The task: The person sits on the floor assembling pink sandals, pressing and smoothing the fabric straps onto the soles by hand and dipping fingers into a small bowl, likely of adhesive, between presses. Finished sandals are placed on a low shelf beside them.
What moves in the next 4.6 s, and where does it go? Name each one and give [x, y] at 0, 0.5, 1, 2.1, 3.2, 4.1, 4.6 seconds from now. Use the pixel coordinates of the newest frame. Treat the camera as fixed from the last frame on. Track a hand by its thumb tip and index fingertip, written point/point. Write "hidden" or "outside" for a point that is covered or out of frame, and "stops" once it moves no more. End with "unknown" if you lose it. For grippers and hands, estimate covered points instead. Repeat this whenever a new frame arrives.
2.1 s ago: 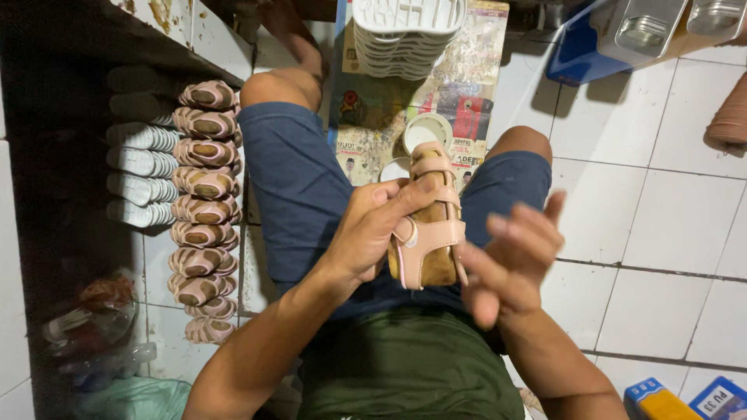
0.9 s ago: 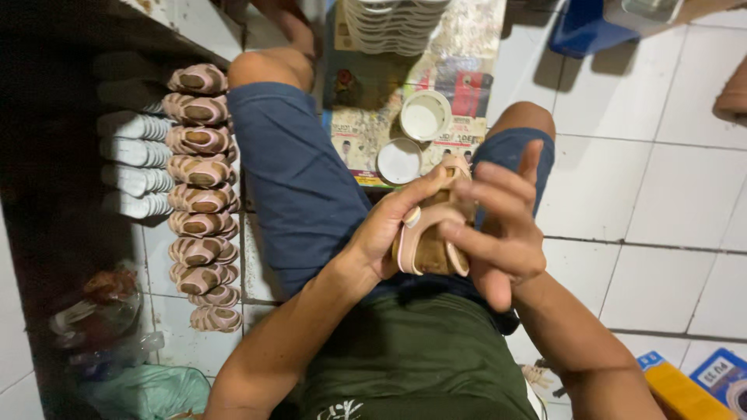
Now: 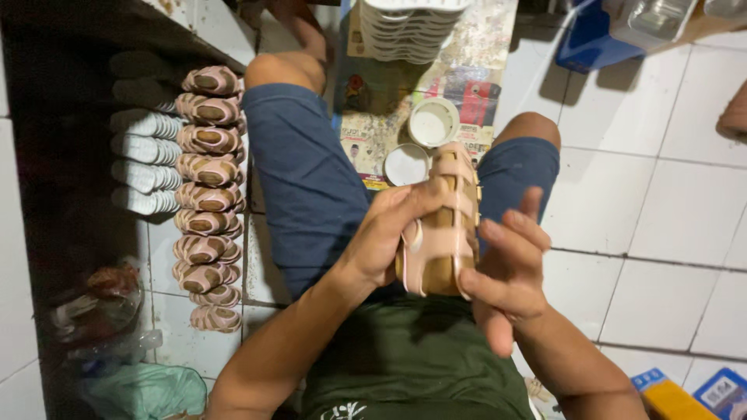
pink strappy sandal with round button: [441, 224] [447, 227] [462, 238] [490, 257] [515, 253] [453, 196] [369, 181]
left hand: [435, 188]/[465, 186] [454, 218]/[460, 190] [466, 232]/[474, 199] [502, 303]/[498, 212] [499, 303]/[528, 197] [446, 237]/[450, 150] [312, 134]/[390, 131]
right hand: [516, 340]/[465, 264] [540, 349]/[490, 257] [538, 335]/[487, 253] [594, 338]/[539, 250] [598, 317]/[544, 244] [575, 218]/[534, 173] [454, 136]/[464, 134]

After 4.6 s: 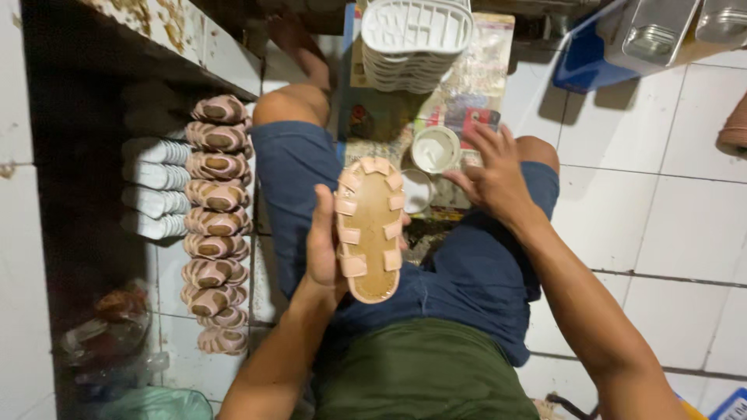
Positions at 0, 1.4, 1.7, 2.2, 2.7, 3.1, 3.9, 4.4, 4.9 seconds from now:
pink strappy sandal with round button: [370, 230] [390, 255] [397, 271] [409, 305] [430, 321] [440, 325] [488, 362] [497, 379] [260, 410]
left hand: [316, 190]/[389, 181] [354, 214]/[408, 214] [353, 221]/[414, 223] [369, 245]/[428, 247] [402, 302]/[438, 253] [435, 320]/[442, 240] [475, 383]/[477, 312] [466, 368]/[489, 353] outside/[251, 294]
right hand: [451, 176]/[461, 174] [404, 388]/[388, 280] [417, 380]/[400, 264] [465, 340]/[431, 256] [495, 373]/[464, 293] [526, 405]/[471, 326] [561, 413]/[515, 349] [618, 419]/[526, 340] outside/[396, 290]

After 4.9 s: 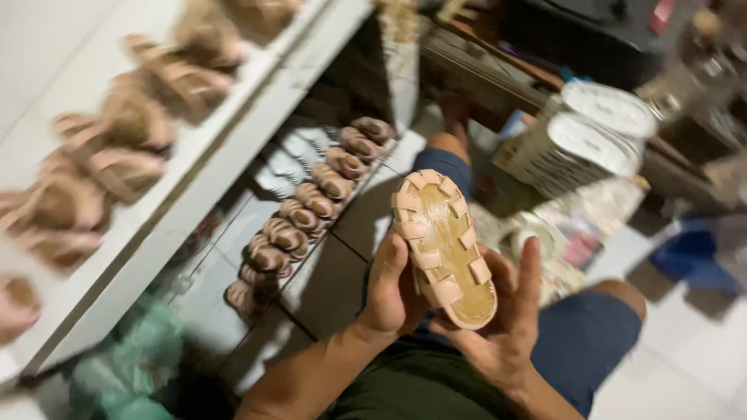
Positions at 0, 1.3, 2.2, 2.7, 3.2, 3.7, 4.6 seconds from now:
pink strappy sandal with round button: [444, 247] outside outside outside hidden hidden hidden
pink strappy sandal with square buckle: [266, 258] hidden hidden hidden [248, 247] [251, 236] [404, 209]
left hand: [387, 235]/[441, 202] [10, 235]/outside [15, 242]/outside outside [224, 219]/[221, 217] [232, 193]/[215, 200] [494, 206]/[486, 129]
right hand: [433, 330]/[535, 244] outside outside outside [417, 182]/[442, 136] [533, 241]/[569, 226] [533, 240]/[545, 251]

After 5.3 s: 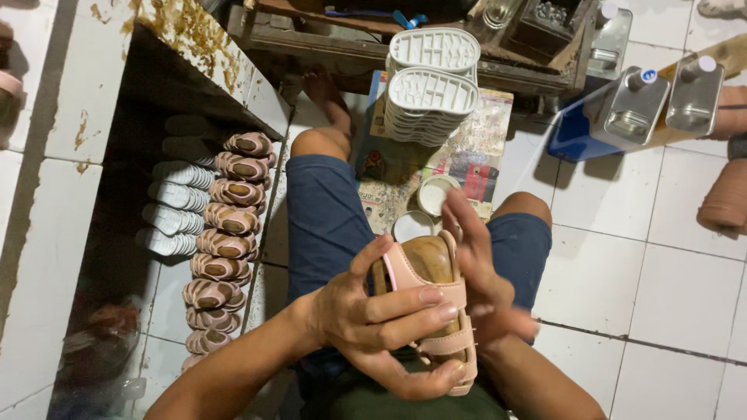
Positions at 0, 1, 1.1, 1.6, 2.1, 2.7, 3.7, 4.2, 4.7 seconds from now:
pink strappy sandal with square buckle: [430, 306] [424, 303] [423, 303] [422, 299] [416, 286] [417, 287] [384, 291] [386, 297] [382, 304]
left hand: [439, 351]/[453, 374] [439, 342]/[440, 362] [441, 340]/[440, 360] [439, 327]/[438, 351] [436, 311]/[429, 324] [425, 305]/[434, 324] [396, 316]/[388, 336] [386, 318]/[371, 322] [400, 324]/[362, 309]
right hand: [527, 320]/[448, 246] [497, 353]/[446, 278] [509, 322]/[449, 253] [518, 367]/[465, 308] [500, 365]/[448, 295] [503, 307]/[507, 246] [530, 289]/[596, 234] [618, 286]/[671, 255] [460, 321]/[490, 248]

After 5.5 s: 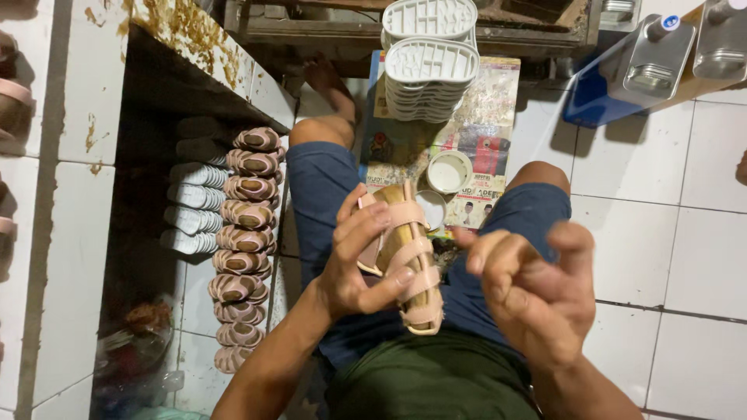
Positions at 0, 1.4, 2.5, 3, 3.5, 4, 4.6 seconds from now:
pink strappy sandal with square buckle: [406, 257] [449, 303] [455, 273] [457, 263] [459, 253] [416, 227] [427, 199]
left hand: [420, 279]/[405, 277] [466, 330]/[471, 359] [469, 296]/[478, 312] [469, 279]/[473, 279] [464, 272]/[472, 257] [440, 256]/[416, 213] [439, 225]/[423, 181]
right hand: [515, 299]/[552, 233] [544, 303]/[473, 244] [548, 355]/[492, 280] [549, 358]/[494, 291] [537, 322]/[486, 251] [459, 202]/[465, 183] [510, 210]/[474, 197]

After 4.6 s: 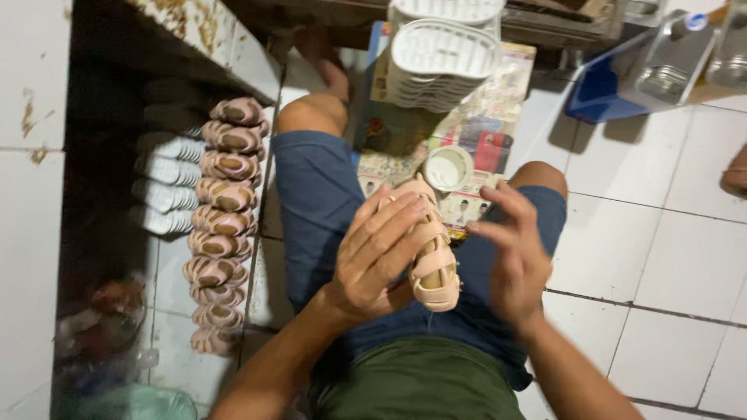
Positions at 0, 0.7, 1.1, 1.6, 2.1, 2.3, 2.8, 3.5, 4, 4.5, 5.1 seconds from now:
pink strappy sandal with square buckle: [427, 243] [479, 300] [475, 306] [468, 314] [459, 338] [460, 338] [464, 328] [455, 299] [453, 292] [460, 300] [463, 311]
left hand: [437, 267]/[425, 227] [466, 315]/[481, 263] [478, 341]/[481, 255] [481, 368]/[479, 265] [475, 351]/[481, 310] [478, 347]/[483, 311] [473, 311]/[485, 297] [458, 270]/[472, 280] [455, 259]/[469, 274] [461, 264]/[481, 277] [461, 266]/[490, 270]
right hand: [513, 256]/[474, 230] [557, 344]/[497, 283] [547, 365]/[500, 289] [540, 370]/[503, 289] [546, 355]/[495, 279] [542, 370]/[505, 291] [557, 396]/[509, 327] outside/[496, 343] outside/[484, 329] [527, 398]/[473, 321] outside/[480, 358]

